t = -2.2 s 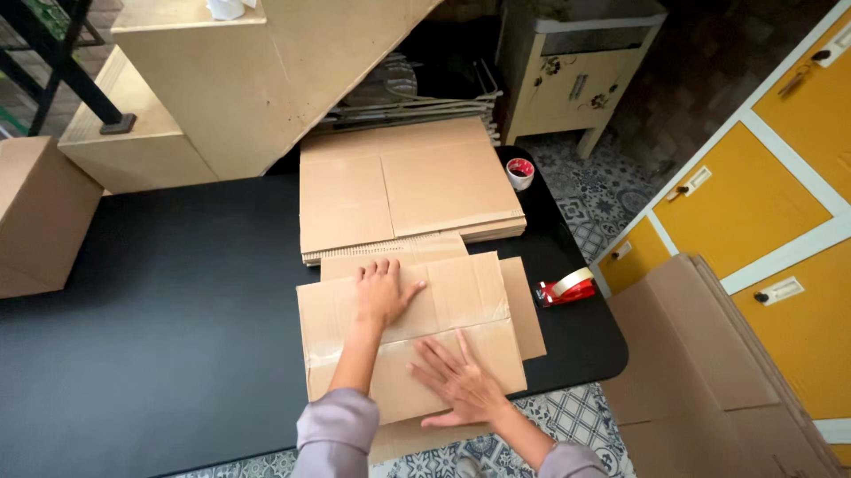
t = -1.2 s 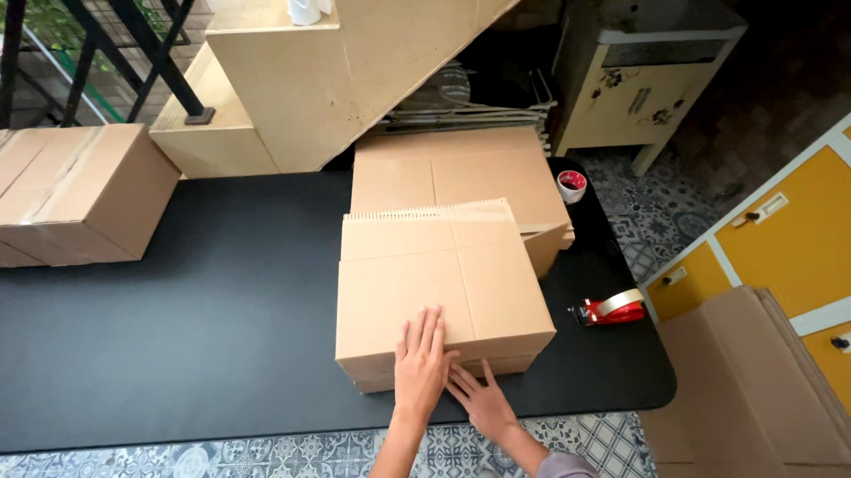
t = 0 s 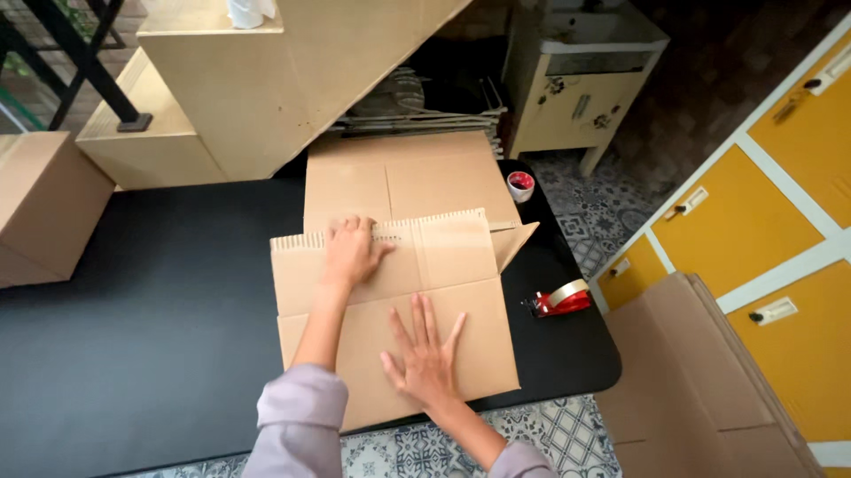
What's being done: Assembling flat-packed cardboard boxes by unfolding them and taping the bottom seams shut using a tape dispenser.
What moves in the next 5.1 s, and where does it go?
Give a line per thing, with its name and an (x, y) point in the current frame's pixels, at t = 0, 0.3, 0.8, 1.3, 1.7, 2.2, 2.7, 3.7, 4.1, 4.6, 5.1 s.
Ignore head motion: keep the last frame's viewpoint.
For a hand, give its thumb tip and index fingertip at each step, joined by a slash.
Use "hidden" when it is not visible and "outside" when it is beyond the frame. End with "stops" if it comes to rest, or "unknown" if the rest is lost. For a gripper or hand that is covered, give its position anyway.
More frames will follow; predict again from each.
brown cardboard box: (396, 319) (397, 322) (415, 298) (410, 306) (411, 301) (415, 307) (411, 310) (409, 314) (411, 309) (408, 311) (406, 315)
left hand: (392, 248)/(369, 214) (388, 252)/(378, 253) (412, 341)/(397, 344) (397, 424)/(417, 407) (352, 358)/(335, 332) (362, 357)/(351, 322) (328, 356)/(312, 322) (328, 358)/(288, 340) (372, 364)/(342, 328) (353, 354)/(335, 330) (324, 357)/(321, 341)
right hand: (385, 355)/(392, 309) (387, 353)/(388, 312) (407, 392)/(406, 361) (432, 357)/(428, 324) (402, 367)/(417, 354) (408, 370)/(426, 365) (428, 361)/(427, 342) (428, 363)/(435, 358) (427, 362)/(432, 356) (571, 288)/(588, 273) (506, 331)/(484, 317)

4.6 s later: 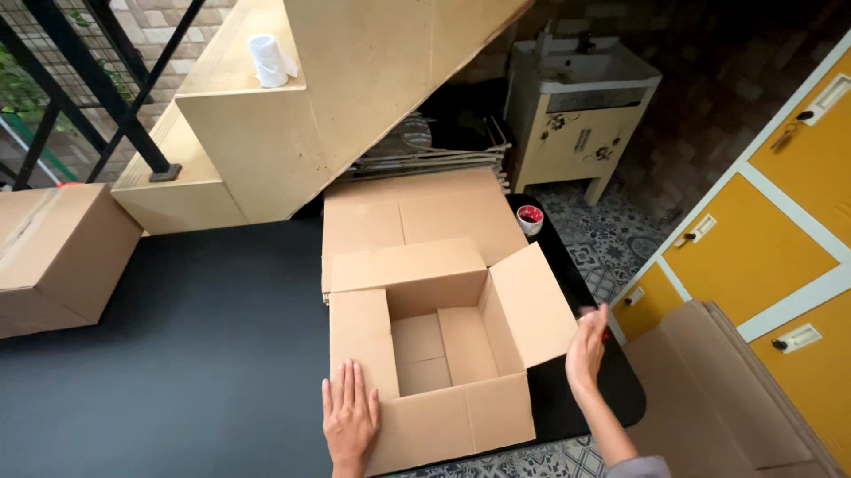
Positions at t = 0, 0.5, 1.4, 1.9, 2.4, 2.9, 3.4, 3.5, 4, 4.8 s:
brown cardboard box: (428, 345) (426, 349) (423, 340) (419, 331) (419, 326) (420, 317) (417, 316) (417, 317) (419, 310) (421, 323)
left hand: (376, 390)/(358, 366) (347, 394)/(344, 377) (337, 402)/(337, 392) (341, 400)/(338, 387) (342, 391)/(342, 369) (351, 363)/(344, 372) (403, 285)/(391, 263) (404, 269)/(391, 251) (416, 253)/(399, 236) (409, 341)/(395, 316)
right hand: (589, 318)/(604, 303) (525, 363)/(503, 349) (509, 365)/(508, 370) (511, 355)/(526, 334) (509, 358)/(509, 340) (446, 367)/(454, 330) (420, 396)/(429, 333) (420, 393)/(430, 330) (425, 388)/(432, 326) (432, 337)/(437, 304)

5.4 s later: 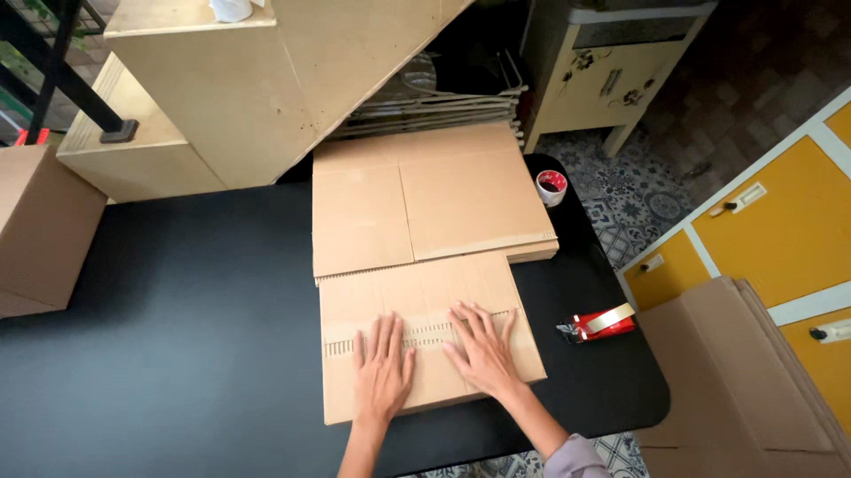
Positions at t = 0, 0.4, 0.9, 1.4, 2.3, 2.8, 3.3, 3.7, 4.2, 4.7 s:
red tape dispenser: (601, 324) (601, 324) (601, 324) (601, 324) (590, 333) (600, 339) (462, 299) (442, 307) (439, 308) (408, 321)
left hand: (412, 355)/(400, 327) (396, 350)/(369, 327) (451, 346)/(435, 315) (483, 353)/(488, 318) (496, 350)/(490, 311) (437, 352)/(438, 322) (374, 356)/(376, 320) (377, 328)/(375, 316) (389, 313)/(388, 320) (365, 328)/(370, 336)
right hand: (441, 351)/(448, 321) (462, 343)/(478, 310) (476, 341)/(478, 310) (524, 336)/(508, 310) (618, 336)/(602, 316) (631, 343)/(622, 326) (502, 301)/(489, 280) (459, 320)/(464, 292) (466, 315)/(465, 297) (404, 312)/(410, 302)

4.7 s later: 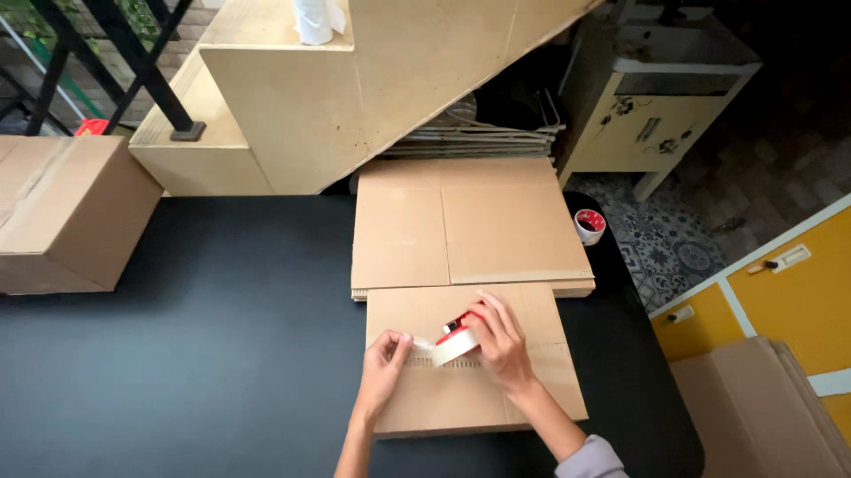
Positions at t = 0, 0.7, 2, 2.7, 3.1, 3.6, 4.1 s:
red tape dispenser: (459, 339) (421, 338) (411, 345) (411, 346) (411, 346) (414, 343) (440, 341)
left hand: (404, 341)/(407, 349) (368, 347)/(367, 357) (362, 356)/(364, 364) (354, 388)/(364, 363) (356, 369)/(364, 347) (421, 380)/(357, 325) (422, 375)/(359, 323)
right hand: (454, 329)/(463, 320) (429, 339)/(428, 321) (418, 350)/(419, 332) (416, 345)/(420, 332) (415, 347)/(421, 333) (419, 349)/(424, 333) (455, 346)/(452, 325)

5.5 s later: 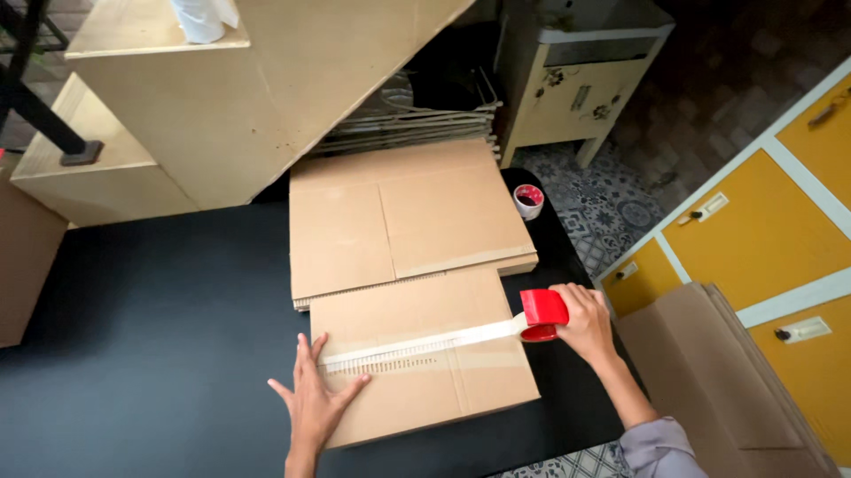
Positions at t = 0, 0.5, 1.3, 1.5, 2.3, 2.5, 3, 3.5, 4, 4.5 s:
red tape dispenser: (541, 315) (547, 317) (539, 323) (541, 325) (536, 329) stops
left hand: (367, 379)/(303, 340) (367, 380)/(307, 341) (356, 390)/(320, 365) (367, 387)/(345, 361) (530, 362)/(519, 325) (543, 368)/(522, 327) (537, 380)/(516, 329) (520, 358)/(513, 314) stops
right hand: (555, 323)/(550, 297) (561, 324)/(551, 294) (537, 316)/(549, 303) (535, 322)/(541, 312) (535, 333)/(534, 331) (532, 332)/(532, 334) (536, 340)/(538, 345) (535, 338)/(536, 342) (535, 339)/(537, 344) (541, 336)/(546, 338)

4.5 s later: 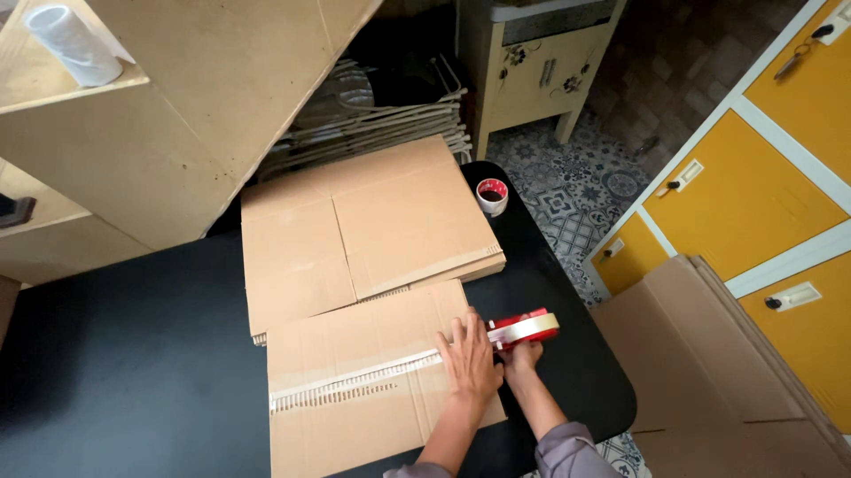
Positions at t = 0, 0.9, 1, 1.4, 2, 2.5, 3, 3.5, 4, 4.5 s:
red tape dispenser: (524, 328) (510, 338) (508, 341) (495, 340) (499, 337) (501, 338) (501, 339) (499, 337) (525, 326) (525, 326)
left hand: (497, 367)/(477, 319) (499, 356)/(485, 326) (499, 356)/(487, 326) (499, 355)/(487, 322) (490, 342)/(483, 331) (488, 341)/(483, 333) (487, 339)/(482, 335) (478, 336)/(473, 315) (336, 384)/(334, 359) (309, 390)/(293, 366)
right hand: (526, 331)/(532, 332) (531, 347)/(538, 349) (528, 360)/(556, 324) (496, 363)/(484, 312) (492, 355)/(490, 322) (491, 353)/(489, 323) (491, 357)/(489, 323) (490, 354)/(491, 322) (499, 340)/(490, 327) (477, 345)/(466, 327)

